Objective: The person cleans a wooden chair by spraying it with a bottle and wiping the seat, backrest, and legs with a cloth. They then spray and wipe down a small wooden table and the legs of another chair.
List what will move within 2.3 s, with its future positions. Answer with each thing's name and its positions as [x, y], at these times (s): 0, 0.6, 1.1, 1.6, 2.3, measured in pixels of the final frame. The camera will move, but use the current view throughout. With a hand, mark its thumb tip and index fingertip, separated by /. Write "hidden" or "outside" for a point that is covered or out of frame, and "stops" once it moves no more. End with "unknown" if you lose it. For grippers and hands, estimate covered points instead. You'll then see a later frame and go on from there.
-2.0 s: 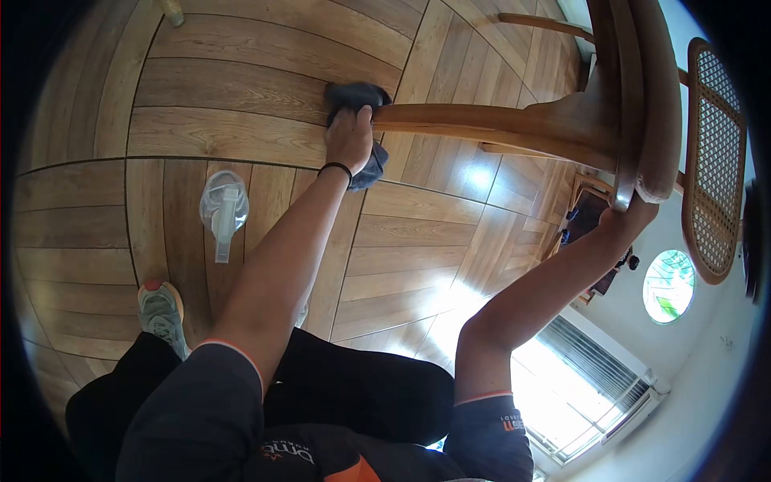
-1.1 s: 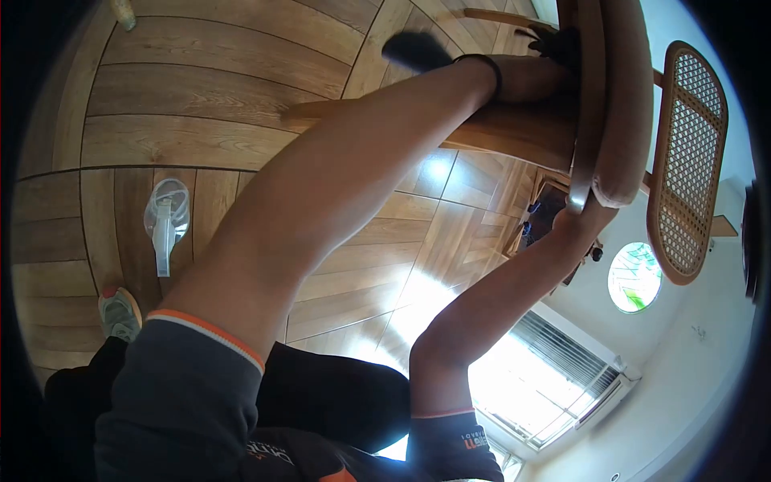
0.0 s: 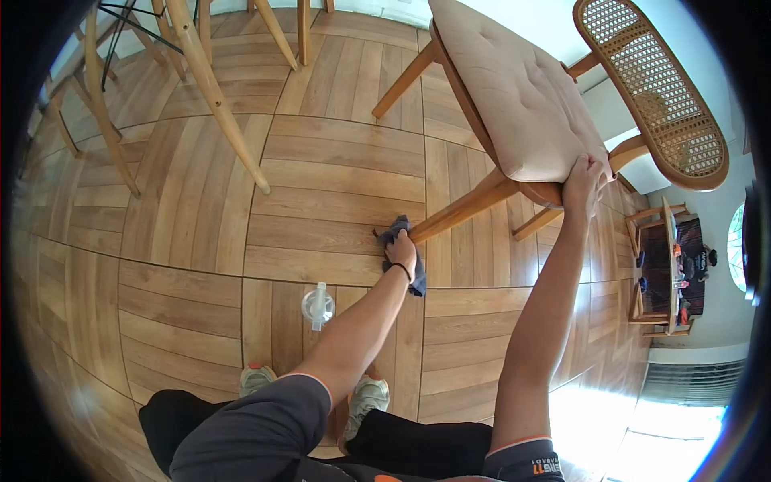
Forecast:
dark grey cloth: [401, 247] [459, 208] [351, 75] [360, 62] [362, 68]
left hand: [401, 230]/[401, 236] [428, 148]/[451, 162] [327, 39]/[349, 48] [351, 26]/[363, 36] [361, 39]/[369, 42]
right hand: [584, 154]/[590, 157] [582, 156]/[590, 158] [584, 162]/[590, 159] [586, 155]/[592, 163] [546, 201]/[556, 197]

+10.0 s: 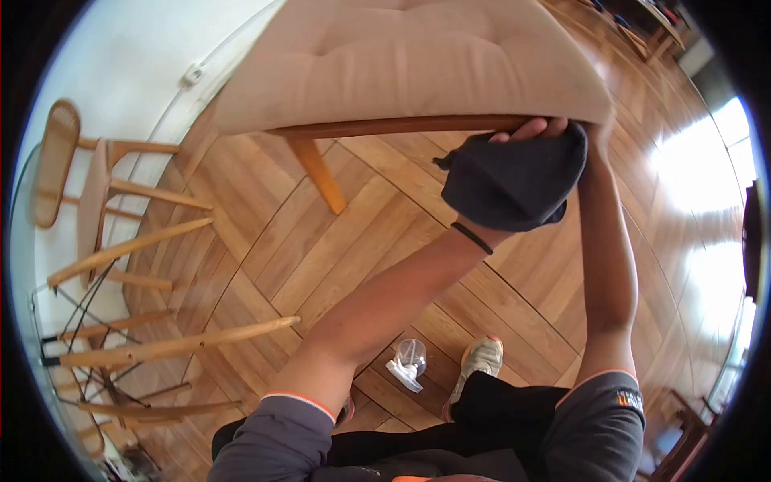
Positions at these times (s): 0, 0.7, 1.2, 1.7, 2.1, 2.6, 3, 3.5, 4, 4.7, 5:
dark grey cloth: [513, 178] [339, 192] [292, 144] [279, 214] [345, 211] [199, 250] [157, 255] [237, 322] [308, 351] hidden hidden
clear spray bottle: [408, 361] [408, 361] [408, 361] [408, 361] [408, 361] [408, 361] [408, 361] [407, 370] [433, 354] hidden hidden
left hand: [550, 168]/[557, 124] [377, 158]/[344, 138] [268, 119]/[284, 110] [295, 200]/[311, 187] [305, 192]/[323, 166] [186, 244]/[196, 214] [168, 240]/[180, 215] [216, 271]/[222, 245] [301, 355]/[308, 340] unknown
right hand: [585, 81]/[575, 69] [599, 85]/[586, 69] [584, 96]/[589, 76] [586, 92]/[584, 76] [569, 140]/[560, 120] [438, 324]/[447, 293] [362, 346]/[341, 308] [414, 386]/[384, 355] [425, 367]/[409, 333] unknown

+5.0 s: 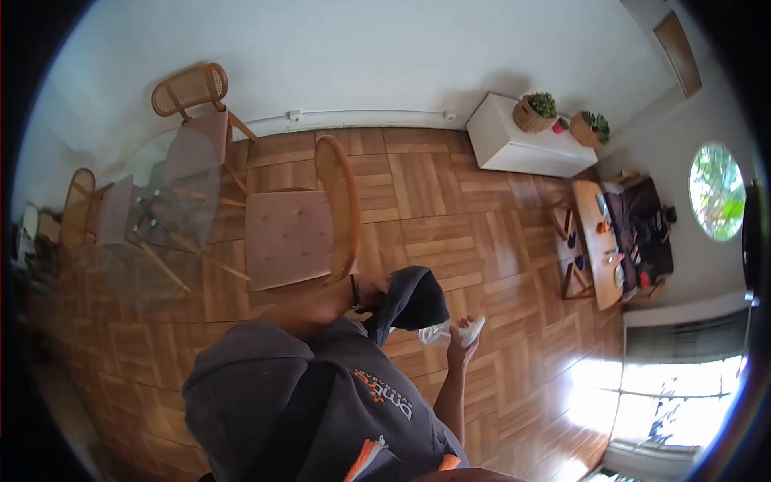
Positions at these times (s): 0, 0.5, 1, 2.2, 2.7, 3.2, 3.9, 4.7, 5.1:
dark grey cloth: [407, 302] [480, 206] [393, 94] [273, 89] [242, 96] [203, 138] stops
clear spray bottle: [448, 333] [533, 310] [487, 131] [271, 33] [220, 59] [185, 104] [179, 115] stops
left hand: [405, 283]/[410, 295] [483, 173]/[494, 185] [383, 68]/[395, 70] [257, 77]/[258, 71] [225, 82]/[227, 83] [200, 126]/[202, 129] [241, 126]/[258, 129] [180, 163]/[185, 166] [166, 290]/[177, 313]
right hand: [453, 330]/[469, 318] [517, 303]/[533, 294] [478, 129]/[482, 114] [269, 36]/[262, 33] [216, 64]/[213, 62] [184, 106]/[183, 103] [180, 118]/[178, 113] [193, 123]/[193, 122] [154, 127]/[164, 137]

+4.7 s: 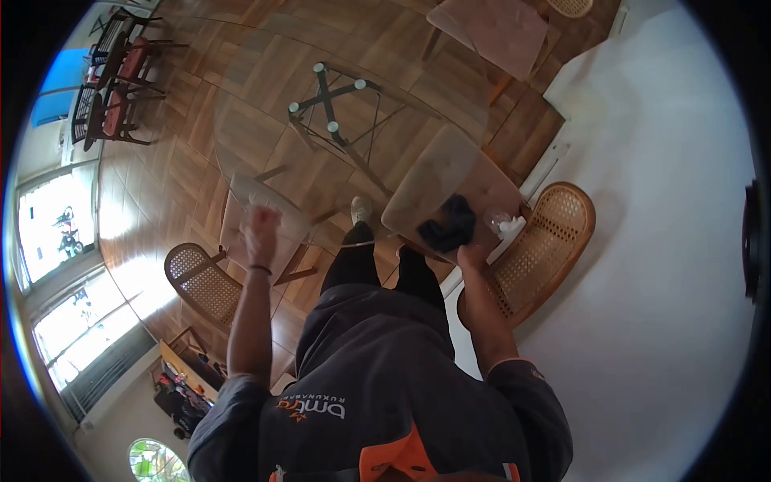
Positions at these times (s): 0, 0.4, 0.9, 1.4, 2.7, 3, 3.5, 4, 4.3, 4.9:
clear spray bottle: [505, 225] [505, 225] [505, 225] [505, 225] [505, 225] [505, 225] [504, 217] [465, 267] [420, 294] [455, 277]
round glass table with wooden legs: [329, 101] [329, 101] [332, 100] [331, 99] [314, 95] stops
left hand: [273, 212]/[273, 213] [217, 109]/[203, 112] [221, 92]/[224, 102] [219, 92]/[220, 102] [212, 98]/[213, 98] [225, 119]/[215, 105] [310, 312]/[293, 306] [319, 327]/[315, 322] [427, 252]/[429, 224] [448, 242]/[453, 223]
right hand: [466, 231]/[480, 229] [480, 174]/[466, 177] [459, 158]/[460, 170] [458, 158]/[459, 170] [429, 145]/[433, 154] [451, 212]/[471, 227] [500, 212]/[518, 219] [464, 266]/[488, 262] [422, 294]/[439, 281] [466, 272]/[475, 273]

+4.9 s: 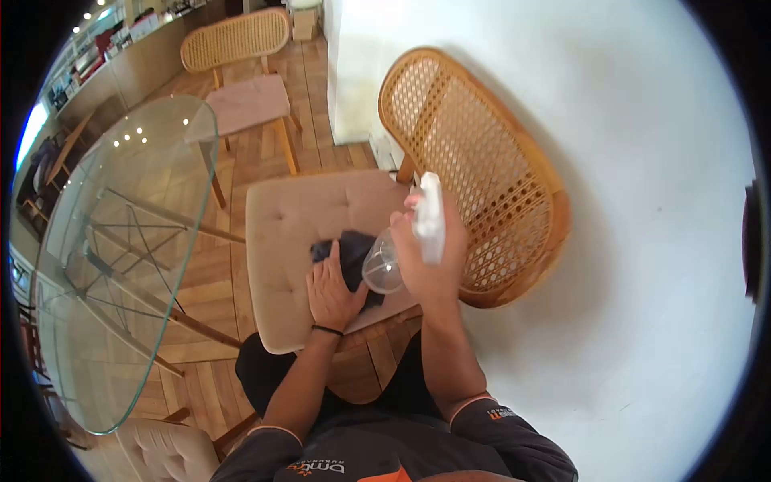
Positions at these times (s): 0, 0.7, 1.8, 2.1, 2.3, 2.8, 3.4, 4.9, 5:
dark grey cloth: [353, 261] [296, 242] [253, 271] [259, 271] [250, 282] [253, 338] [270, 349] [449, 294] [441, 300]
clear spray bottle: [398, 247] [390, 299] [407, 339] [393, 387] [334, 394] [144, 219] [137, 194] [131, 199] [131, 199]
left hand: [364, 281]/[336, 244] [284, 254]/[280, 244] [230, 286]/[232, 268] [235, 282]/[239, 265] [222, 293]/[233, 272] [218, 343]/[232, 325] [234, 357]/[246, 334] [405, 301]/[414, 286] [389, 279]/[402, 270]
right hand: [401, 221]/[413, 202] [396, 256]/[408, 242] [434, 307]/[450, 302] [412, 362]/[426, 359] [344, 366]/[352, 350] [90, 139]/[109, 116] [83, 126]/[109, 97] [456, 299]/[461, 304] [473, 308]/[477, 304]

